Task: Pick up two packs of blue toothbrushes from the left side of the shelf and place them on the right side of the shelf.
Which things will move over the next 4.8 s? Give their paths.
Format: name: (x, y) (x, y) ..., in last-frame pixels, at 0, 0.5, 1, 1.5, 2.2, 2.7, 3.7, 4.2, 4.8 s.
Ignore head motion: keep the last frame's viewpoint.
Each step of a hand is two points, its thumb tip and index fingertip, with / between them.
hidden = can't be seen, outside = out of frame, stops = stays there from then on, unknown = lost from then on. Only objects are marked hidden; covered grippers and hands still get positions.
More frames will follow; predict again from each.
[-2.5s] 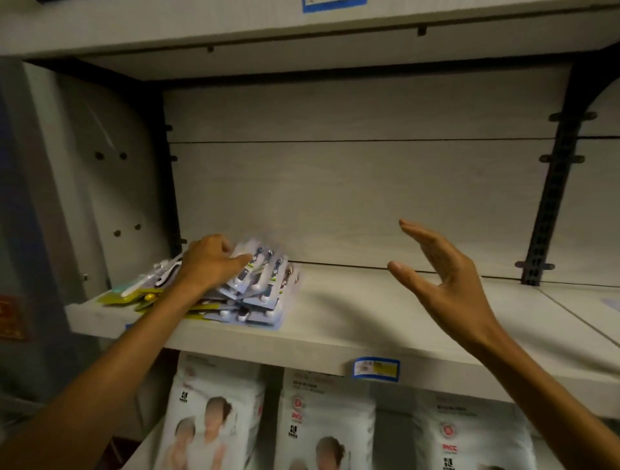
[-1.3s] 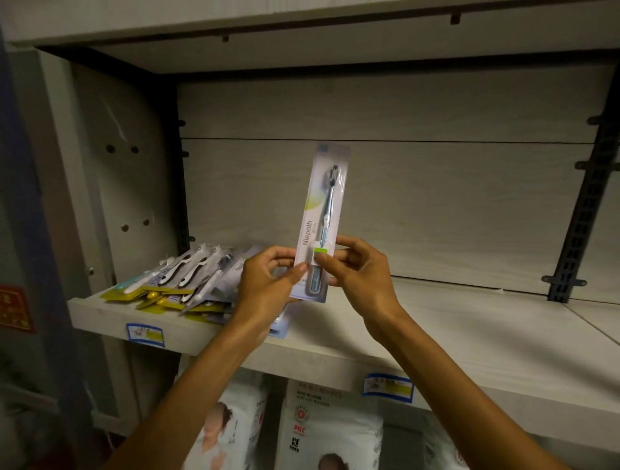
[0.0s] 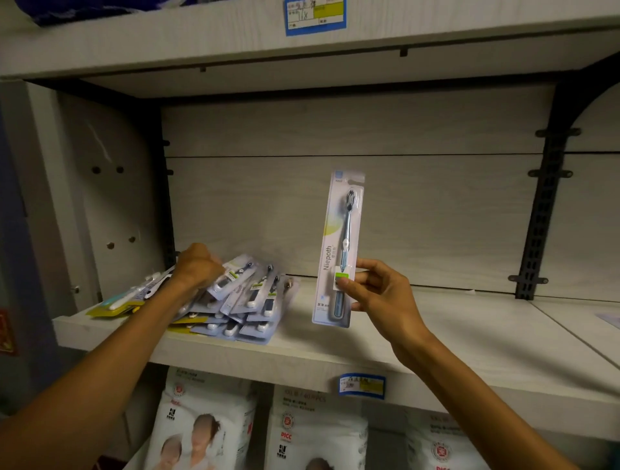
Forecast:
blue toothbrush pack: (340, 249) (385, 248) outside outside outside outside stops
blue toothbrush pack: (231, 277) (295, 218) (468, 227) (559, 262) (552, 263) (552, 263) (618, 342) (602, 346) (602, 346)
left hand: (222, 271)/(217, 269) (274, 233)/(268, 219) (460, 277)/(462, 262) (581, 311)/(577, 293) (582, 307)/(589, 297) (593, 308)/(585, 296) outside/(603, 253) (549, 283)/(506, 219) (257, 272)/(245, 264)
right hand: (342, 278)/(347, 262) (389, 289)/(394, 270) outside outside outside outside outside outside (546, 288)/(552, 194)

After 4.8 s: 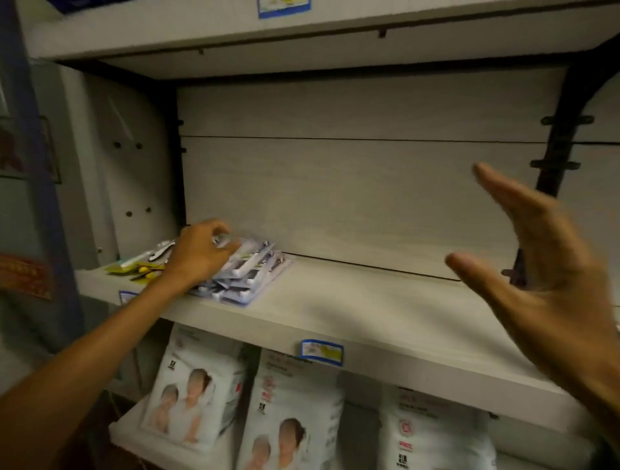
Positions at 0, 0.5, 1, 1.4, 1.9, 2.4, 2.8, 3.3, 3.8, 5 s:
blue toothbrush pack: hidden hidden (246, 206) (303, 205) (330, 211) (402, 220) (484, 261) (541, 330) (546, 340) (535, 330)
blue toothbrush pack: hidden hidden hidden hidden hidden (304, 211) (392, 229) (405, 251) (410, 256) (508, 329)
left hand: (240, 242)/(230, 235) (249, 254)/(232, 263) (274, 251)/(260, 227) (255, 249)/(245, 247) (266, 255)/(255, 251) (287, 224)/(283, 219) (381, 261)/(377, 242) (400, 282)/(394, 259) (405, 291)/(400, 264) (343, 255)/(329, 207)
right hand: (444, 259)/(474, 175) (272, 252)/(290, 219) (264, 240)/(274, 233) (315, 235)/(322, 225) (339, 241)/(344, 232) (400, 253)/(406, 245) (485, 287)/(490, 273) (542, 335)/(553, 328) (564, 331)/(567, 319) (506, 320)/(516, 319)

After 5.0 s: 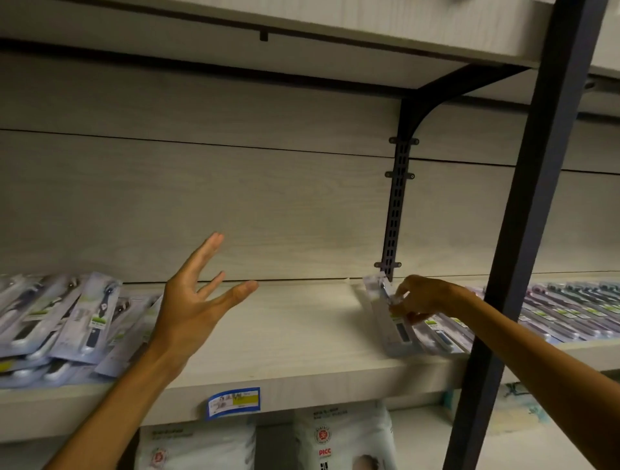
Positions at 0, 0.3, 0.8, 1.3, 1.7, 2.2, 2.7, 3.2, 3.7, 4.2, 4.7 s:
blue toothbrush pack: (390, 315) (400, 323) (384, 310) stops
blue toothbrush pack: (92, 318) (92, 318) (92, 318) (87, 313) (68, 301) (159, 249) (130, 246) (80, 247) (88, 245) (90, 252) (101, 257)
left hand: (250, 286)/(222, 229) (193, 273)/(168, 222) (71, 271)/(62, 257) (106, 324)/(70, 292) (49, 294)/(42, 302) (139, 299)/(133, 299) outside (4, 349)/outside outside outside outside
right hand: (391, 310)/(396, 305) (399, 318)/(391, 297) (297, 273)/(296, 231) (220, 290)/(220, 253) (213, 293)/(213, 257) (178, 278)/(182, 262) (167, 268)/(172, 253) (131, 270)/(138, 255) (138, 266)/(148, 252) (142, 271)/(151, 257) (150, 275)/(159, 260)

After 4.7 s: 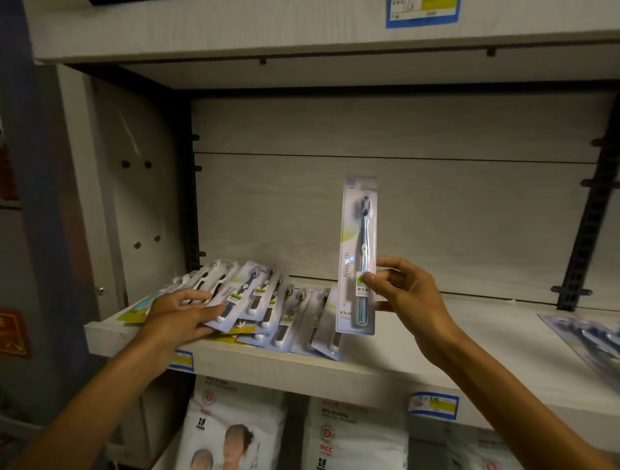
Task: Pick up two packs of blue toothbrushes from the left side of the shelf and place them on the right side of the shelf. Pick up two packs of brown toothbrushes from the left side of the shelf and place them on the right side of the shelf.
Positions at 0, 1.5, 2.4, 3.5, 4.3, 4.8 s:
blue toothbrush pack: (358, 256) (576, 360) stops
blue toothbrush pack: (237, 296) (469, 262) (535, 341) (550, 364) stops
brown toothbrush pack: (262, 294) (262, 294) (262, 294) (262, 294) (254, 283) (305, 238)
left hand: (225, 306)/(216, 293) (477, 327)/(469, 306) (496, 328)/(465, 288) (434, 307)/(390, 244) (274, 287)/(258, 281) (310, 277)/(286, 252)
right hand: (368, 274)/(370, 261) (554, 305)/(548, 290) (536, 330)/(547, 319) (418, 263)/(430, 225) (322, 265)/(332, 239) (321, 262)/(325, 249)

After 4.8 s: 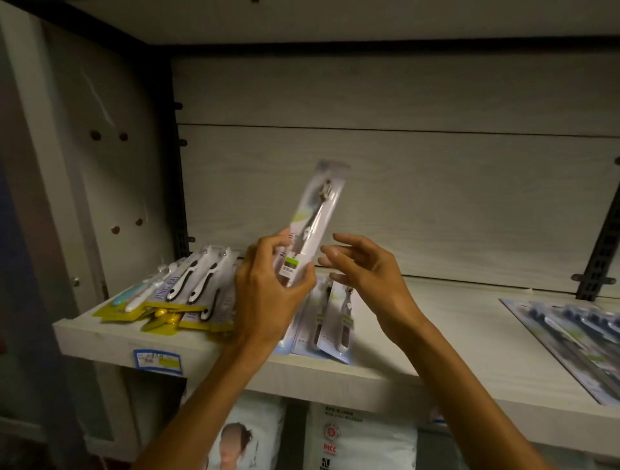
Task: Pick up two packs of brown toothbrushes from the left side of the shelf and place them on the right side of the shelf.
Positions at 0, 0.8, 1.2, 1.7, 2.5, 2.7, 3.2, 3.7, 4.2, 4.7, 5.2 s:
brown toothbrush pack: (310, 223) (416, 246) (455, 260) (544, 259) (546, 349) (554, 347) (569, 359) stops
brown toothbrush pack: (339, 320) (343, 317) (339, 301) (418, 239) (432, 263) (437, 262) (472, 259) (508, 340) (515, 345) stops
left hand: (316, 268)/(286, 239) (371, 307)/(348, 294) (350, 306)/(330, 278) (440, 279)/(414, 245) (466, 303)/(429, 274) (463, 302)/(436, 273) (489, 306)/(469, 269) (492, 308)/(440, 255) (515, 323)/(448, 251) (349, 267)/(314, 222) (249, 289)/(234, 295)
right hand: (328, 251)/(332, 235) (418, 255)/(413, 245) (456, 269)/(453, 258) (543, 267)/(534, 259) (547, 337)/(551, 324) (541, 328)/(542, 303) (482, 285)/(477, 276) (515, 324)/(518, 314) (509, 323)/(513, 293) (382, 268)/(391, 217) (316, 257)/(321, 224)

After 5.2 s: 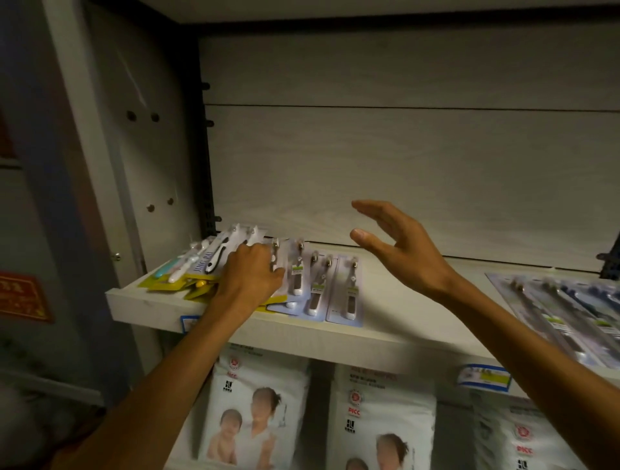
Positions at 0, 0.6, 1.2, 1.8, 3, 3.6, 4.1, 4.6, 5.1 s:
brown toothbrush pack with yellow edge: (271, 269) (286, 232) (368, 235) (415, 238) (517, 301) (530, 316) (580, 338) stops
brown toothbrush pack: (297, 273) (297, 273) (297, 273) (295, 253) (437, 231) (450, 240) (466, 242) (485, 252) (497, 310)
left hand: (282, 263)/(269, 269) (288, 239)/(274, 227) (335, 231)/(315, 229) (303, 269)/(274, 239) (436, 279)/(418, 250) (448, 290)/(427, 256) (460, 294)/(437, 250) (479, 288)/(421, 234) (463, 293)/(423, 238)
right hand: (353, 230)/(354, 200) (347, 237)/(347, 221) (374, 237)/(374, 234) (420, 241)/(415, 237) (515, 287)/(516, 275) (528, 305)/(510, 290) (490, 252)/(482, 239) (478, 254)/(478, 242) (493, 298)/(485, 278)

